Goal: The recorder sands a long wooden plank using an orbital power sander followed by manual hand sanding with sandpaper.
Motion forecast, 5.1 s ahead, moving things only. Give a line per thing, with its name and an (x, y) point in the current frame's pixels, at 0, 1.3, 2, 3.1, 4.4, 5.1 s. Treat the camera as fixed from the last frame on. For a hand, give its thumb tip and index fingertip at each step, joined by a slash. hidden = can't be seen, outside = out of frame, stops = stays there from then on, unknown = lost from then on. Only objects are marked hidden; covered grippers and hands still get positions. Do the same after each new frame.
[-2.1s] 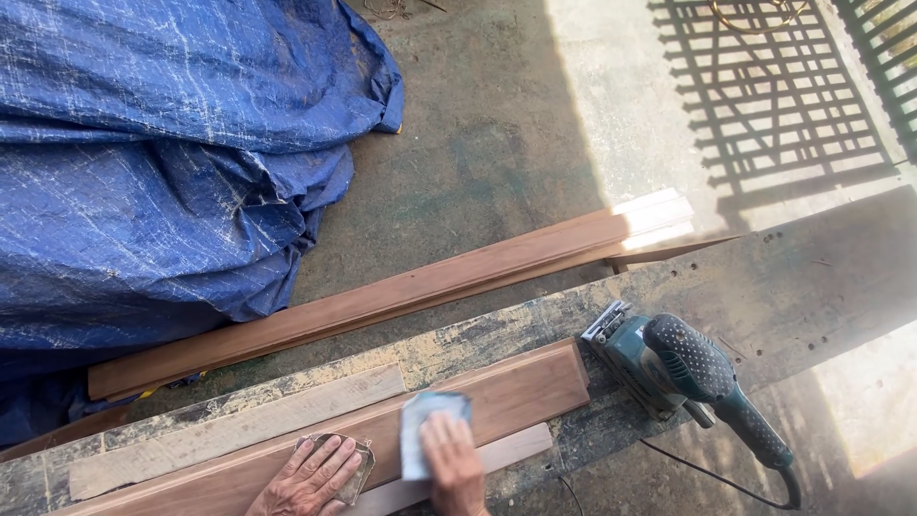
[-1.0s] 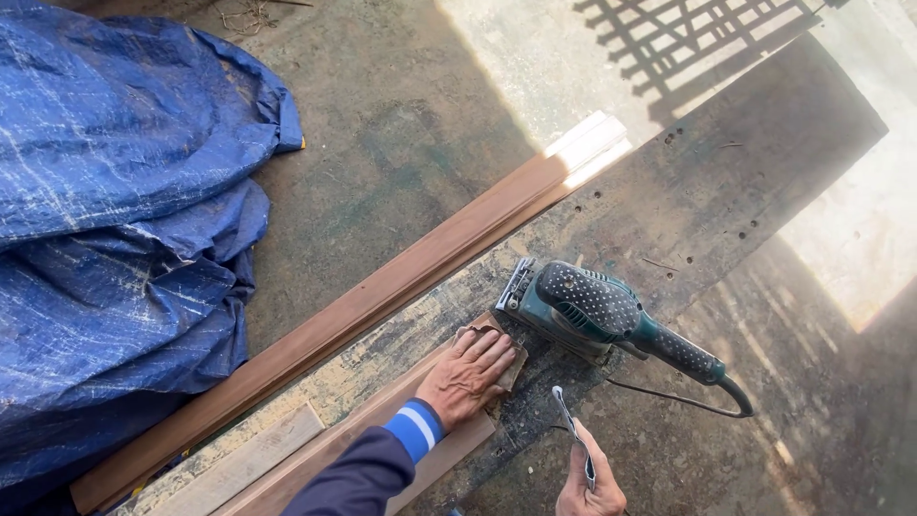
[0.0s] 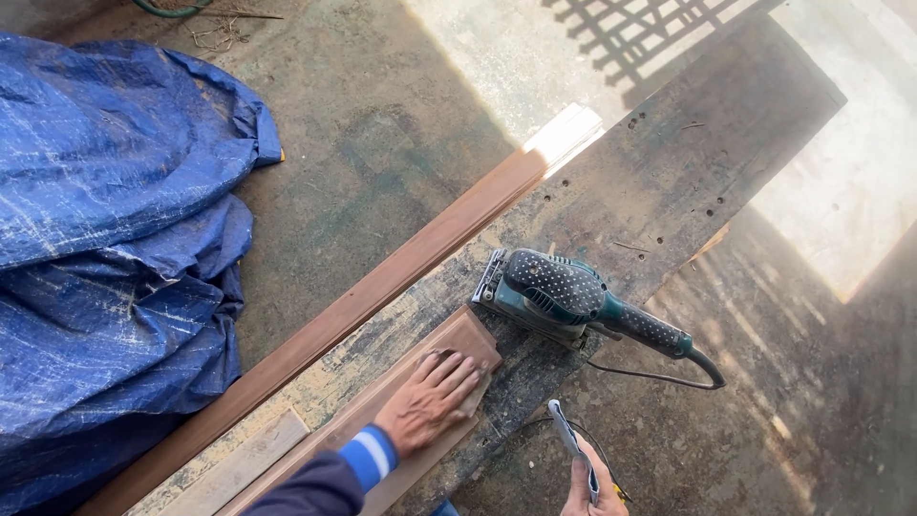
blue-white folded sandpaper: (573, 447) (571, 447) (580, 455) (438, 407) (405, 385) (461, 392)
worn brown sandpaper piece: (453, 378) (451, 336) (427, 380) (296, 493) (291, 500) (366, 432)
left hand: (469, 415)/(478, 370) (467, 356)/(461, 321) (444, 387)/(448, 354) outside/(314, 480) outside/(311, 485) (383, 458)/(383, 416)
right hand: (580, 460)/(585, 442) (578, 464)/(582, 447) (590, 471)/(592, 452) (430, 424)/(431, 404) (403, 399)/(400, 380) (456, 412)/(450, 393)

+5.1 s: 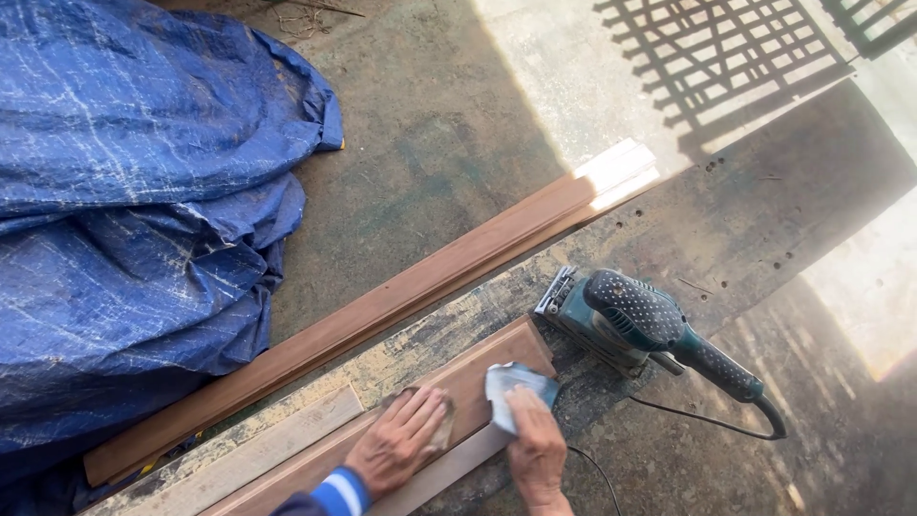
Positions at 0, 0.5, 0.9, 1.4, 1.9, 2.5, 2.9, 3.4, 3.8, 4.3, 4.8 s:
blue-white folded sandpaper: (519, 396) (600, 464) (615, 475) (614, 477) (616, 489) (606, 477) (607, 467) (601, 470) (602, 473) (605, 465) (600, 449)
worn brown sandpaper piece: (421, 417) (468, 403) (470, 406) (480, 404) (483, 406) (531, 372) (533, 375) (518, 354) (490, 400) (498, 362) (493, 357)
left hand: (434, 446)/(440, 404) (488, 420)/(495, 380) (481, 426)/(499, 394) (492, 423)/(508, 392) (496, 427)/(508, 393) (532, 396)/(551, 365) (534, 398)/(556, 367) (514, 378)/(536, 350) (503, 422)/(517, 389) (498, 374)/(515, 348) (501, 377)/(501, 346)
right hand: (511, 414)/(507, 394) (600, 471)/(604, 454) (616, 490)/(622, 468) (614, 485)/(619, 468) (619, 497)/(622, 482) (611, 488)/(613, 473) (608, 475)/(609, 458) (606, 481)/(608, 467) (608, 485)/(610, 472) (608, 472)/(611, 460) (603, 455)/(606, 441)

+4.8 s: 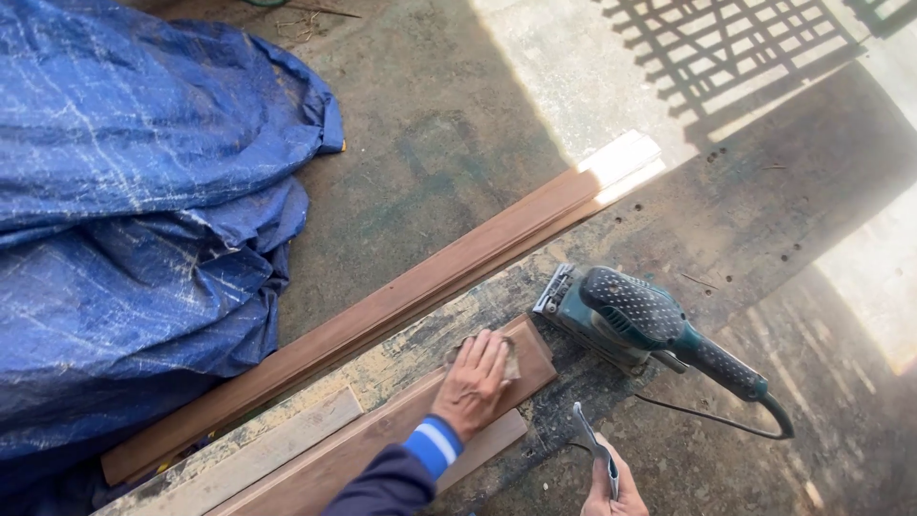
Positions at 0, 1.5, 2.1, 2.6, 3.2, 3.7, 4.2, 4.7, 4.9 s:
blue-white folded sandpaper: (596, 447) (395, 465) (511, 392) (450, 403) (370, 459) (529, 376) (525, 376) (569, 382) (587, 436)
worn brown sandpaper piece: (486, 358) outside (298, 515) outside (293, 510) (373, 459) (415, 426) (438, 408) (487, 372)
left hand: (495, 378)/(494, 347) outside/(292, 499) outside/(323, 493) outside/(310, 504) outside/(317, 487) (391, 465)/(397, 437) (432, 436)/(437, 401) (455, 418)/(465, 387) (496, 388)/(507, 358)
right hand: (598, 453)/(602, 440) (404, 471)/(393, 450) (498, 419)/(492, 396) (446, 419)/(436, 401) (387, 461)/(375, 443) (531, 401)/(516, 369) (531, 405)/(512, 372) (574, 399)/(573, 372) (585, 443)/(590, 423)

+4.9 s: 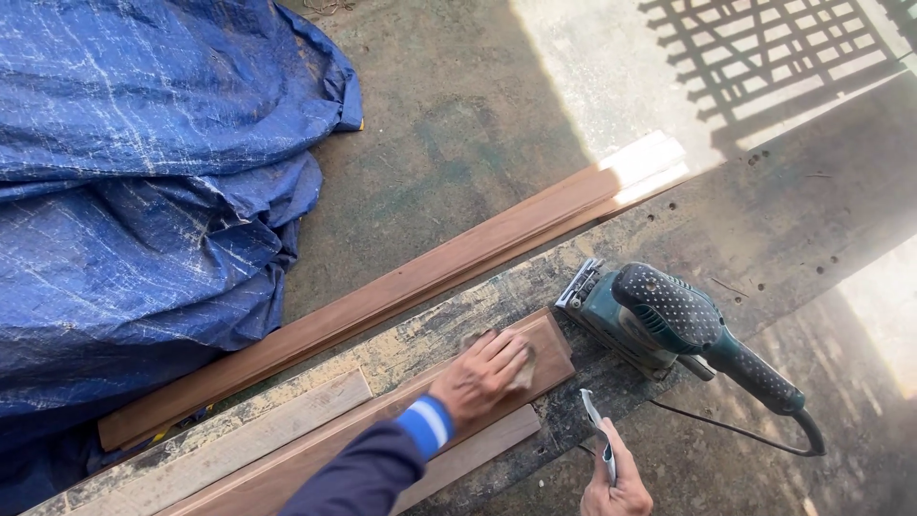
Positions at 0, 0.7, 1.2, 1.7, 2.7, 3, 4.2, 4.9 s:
blue-white folded sandpaper: (599, 433) (609, 470) (619, 484) (610, 473) (589, 426) (581, 408) (501, 429) (554, 394)
worn brown sandpaper piece: (502, 360) (537, 352) (519, 373) (532, 372) (511, 331) (282, 475) (257, 497) (415, 455)
left hand: (509, 376)/(523, 348) (538, 384)/(552, 352) (514, 402)/(537, 375) (524, 401)/(548, 374) (512, 359)/(529, 327) (293, 501)/(309, 459) outside/(277, 485) (428, 487)/(432, 446)
right hand: (597, 439)/(603, 420) (615, 489)/(620, 466) (624, 493)/(627, 478) (613, 487)/(615, 473) unknown

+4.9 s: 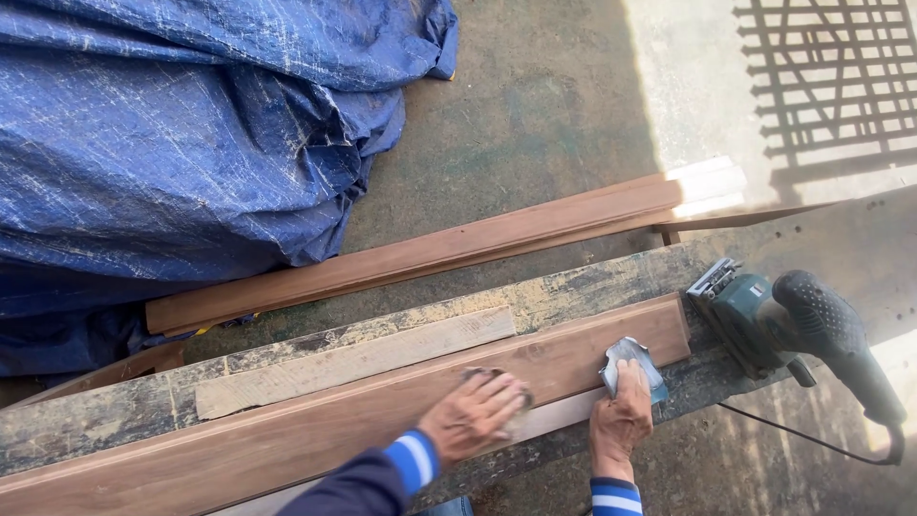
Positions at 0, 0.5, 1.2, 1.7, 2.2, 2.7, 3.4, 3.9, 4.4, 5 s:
blue-white folded sandpaper: (630, 371) (620, 369) (579, 352) (577, 354) (598, 364) (617, 361) (617, 357) (648, 346) (660, 349) (398, 411)
worn brown sandpaper piece: (496, 400) (499, 408) (369, 419) (279, 457) (397, 416) (413, 412) (552, 363) (531, 371) (363, 414) (241, 456)
left hand: (505, 430)/(514, 395) (512, 433)/(517, 397) (385, 442)/(379, 405) (293, 494)/(303, 443) (415, 443)/(418, 401) (445, 433)/(445, 391) (560, 383)/(561, 350) (540, 377)/(548, 354) (381, 432)/(385, 396) (259, 482)/(268, 444)
right hand: (624, 387)/(622, 362) (616, 389)/(612, 361) (575, 372)/(565, 346) (552, 356)/(555, 340) (585, 379)/(580, 354) (613, 382)/(607, 349) (611, 375)/(607, 345) (654, 370)/(650, 337) (655, 361)/(663, 341) (413, 422)/(391, 399)

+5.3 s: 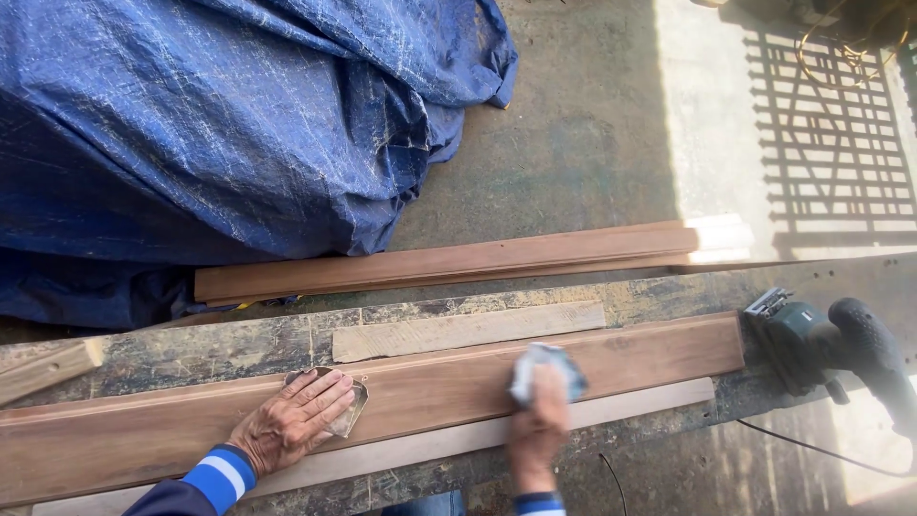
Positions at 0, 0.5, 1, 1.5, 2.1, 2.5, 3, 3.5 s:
blue-white folded sandpaper: (546, 376) (555, 367) (565, 364) (593, 360) (539, 395) (617, 380) (588, 362) (576, 362)
right hand: (532, 384)/(537, 367) (539, 375)/(541, 358) (545, 369)/(547, 353) (557, 362)/(560, 347) (519, 400)/(531, 387) (579, 383)/(586, 369) (556, 367)/(561, 351) (541, 370)/(541, 353)

